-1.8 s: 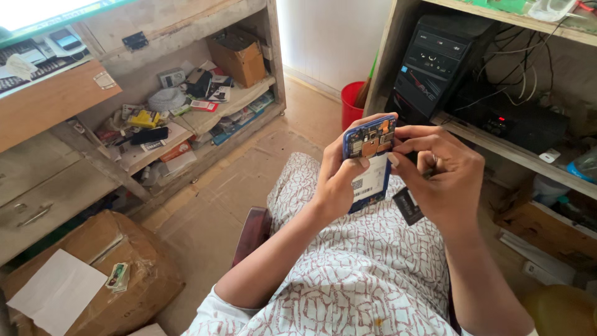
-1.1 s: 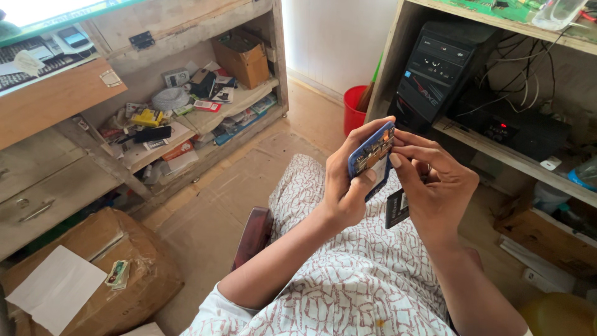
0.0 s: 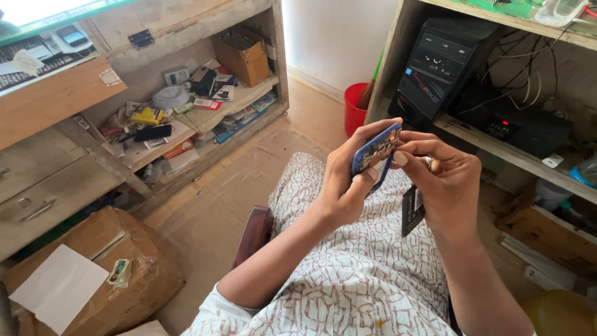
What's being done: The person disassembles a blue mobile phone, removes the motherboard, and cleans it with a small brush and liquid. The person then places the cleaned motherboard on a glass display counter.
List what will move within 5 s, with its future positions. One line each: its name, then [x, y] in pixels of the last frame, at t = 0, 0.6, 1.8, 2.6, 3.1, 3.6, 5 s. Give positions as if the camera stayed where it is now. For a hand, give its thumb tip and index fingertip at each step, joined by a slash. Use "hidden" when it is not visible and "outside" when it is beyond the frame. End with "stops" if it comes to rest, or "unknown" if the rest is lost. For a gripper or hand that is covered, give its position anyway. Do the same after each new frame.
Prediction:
blue phone body: [376, 159] [378, 157] [374, 175] [377, 186] [380, 186] [369, 179] [349, 193]
phone motherboard with copper shields: [378, 149] [381, 147] [379, 142] [392, 158] [397, 159] [379, 154] [354, 176]
black phone battery: [412, 210] [412, 208] [423, 203] [426, 186] [436, 205] [414, 168] hidden
left hand: [369, 173]/[392, 120] [371, 171]/[391, 118] [362, 163]/[394, 115] [373, 171]/[401, 121] [377, 175]/[403, 121] [365, 156]/[395, 142] [345, 166]/[370, 173]
right hand: [398, 155]/[398, 146] [397, 154]/[398, 145] [406, 152]/[423, 120] [388, 172]/[403, 135] [424, 150]/[423, 139] [425, 136]/[405, 151] [483, 32]/[481, 25]

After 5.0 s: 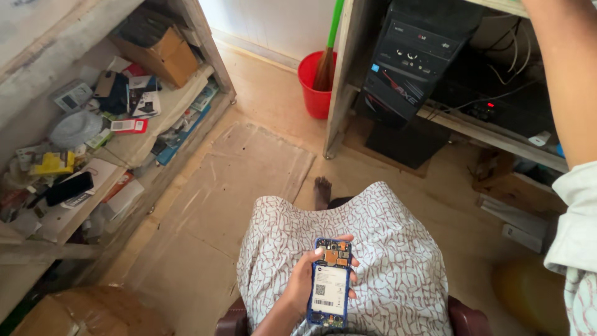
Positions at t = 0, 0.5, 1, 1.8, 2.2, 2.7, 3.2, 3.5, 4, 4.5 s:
blue phone body: [330, 283] [334, 286] [337, 297] outside stops
phone motherboard with copper shields: [333, 254] [337, 257] [343, 265] outside outside stops
left hand: [320, 250]/[350, 238] [323, 252]/[354, 240] [325, 255]/[362, 248] outside outside outside outside outside outside outside

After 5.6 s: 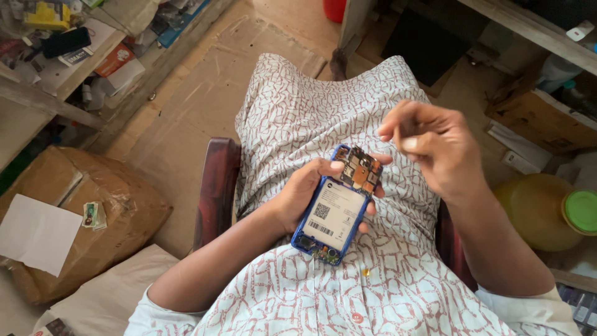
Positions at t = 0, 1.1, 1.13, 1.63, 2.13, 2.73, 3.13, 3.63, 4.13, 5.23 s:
blue phone body: [335, 207] [367, 74] [370, 61] outside outside outside outside outside outside outside
phone motherboard with copper shields: [359, 170] [425, 29] [430, 16] outside outside outside outside outside outside outside
metal tweezers: [398, 133] outside outside outside outside outside outside outside outside outside
left hand: [336, 166]/[386, 166] [366, 43]/[389, 56] [369, 28]/[387, 42] outside outside outside outside outside outside outside
right hand: [406, 142]/[389, 133] [454, 24]/[447, 16] [458, 11]/[453, 4] outside outside outside outside outside outside outside

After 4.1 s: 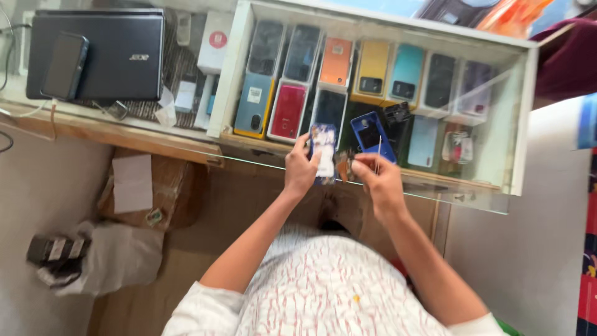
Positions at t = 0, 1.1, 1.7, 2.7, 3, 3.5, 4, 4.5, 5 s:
blue phone body: [323, 153] [322, 122] stops
phone motherboard with copper shields: [344, 165] [325, 124] [327, 124] [333, 126] [334, 130] [327, 134] [326, 133] [323, 130] [312, 124]
metal tweezers: [379, 155] [358, 118] [406, 131] stops
left hand: [322, 144]/[312, 124] [322, 113]/[329, 117] [327, 120]/[329, 116] [333, 125]/[336, 120] [333, 128]/[336, 123] [327, 130]/[330, 127] [327, 129]/[331, 126] [324, 128]/[328, 124] [309, 120]/[310, 115]
right hand: [355, 164]/[355, 159] [338, 123]/[337, 123] [405, 134]/[409, 127] [340, 129]/[342, 117] [339, 128]/[340, 121] [331, 132]/[334, 126] [331, 130]/[332, 124] [330, 121]/[333, 119] [330, 123]/[331, 120]

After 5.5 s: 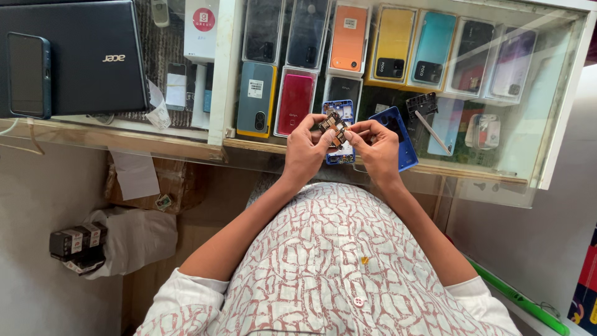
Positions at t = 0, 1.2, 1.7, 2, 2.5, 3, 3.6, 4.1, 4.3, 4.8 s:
phone motherboard with copper shields: [335, 130] [327, 131] [336, 132] [347, 131] [354, 136] [360, 141] [363, 145] [368, 150] [368, 151] [364, 149]
left hand: [333, 131]/[330, 120] [322, 129]/[328, 129] [323, 124]/[339, 129] [320, 123]/[347, 129] [325, 132]/[350, 128] [335, 145]/[357, 155] [344, 143]/[355, 144] [355, 155]/[365, 141] [355, 158]/[363, 142] [371, 187]/[362, 114]
right hand: [345, 131]/[347, 127] [355, 126]/[355, 125] [357, 130]/[353, 132] [373, 132]/[366, 131] [383, 132]/[375, 131] [373, 137]/[369, 129] [380, 130]/[373, 128] [382, 136]/[371, 135] [381, 136]/[368, 136] [378, 135]/[364, 142]

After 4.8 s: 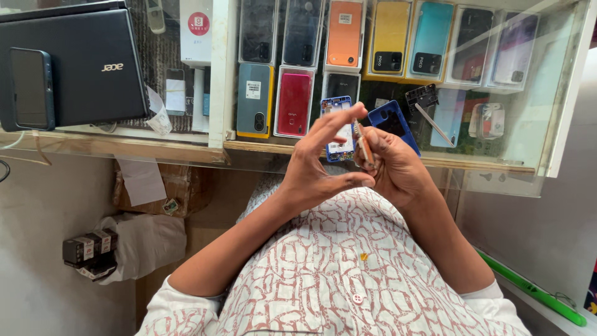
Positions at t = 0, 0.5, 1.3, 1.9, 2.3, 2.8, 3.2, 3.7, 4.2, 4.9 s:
phone motherboard with copper shields: [364, 145] [353, 144] [356, 154] [362, 152] [365, 156] [366, 158] [366, 156] [366, 159] [359, 163] [357, 167]
left hand: [371, 183]/[359, 110] [364, 168]/[346, 106] [358, 170]/[356, 121] [362, 170]/[364, 119] [366, 175]/[368, 121] [363, 173]/[371, 126] [363, 173]/[369, 122] [364, 176]/[370, 128] [357, 176]/[364, 132] [353, 180]/[359, 139]
right hand: [377, 130]/[363, 138] [373, 164]/[373, 157] [368, 168]/[365, 161] [376, 172]/[374, 163] [383, 175]/[379, 166] [378, 175]/[376, 165] [378, 166]/[376, 160] [381, 178]/[376, 168] [366, 176]/[366, 170] [366, 176]/[366, 174]

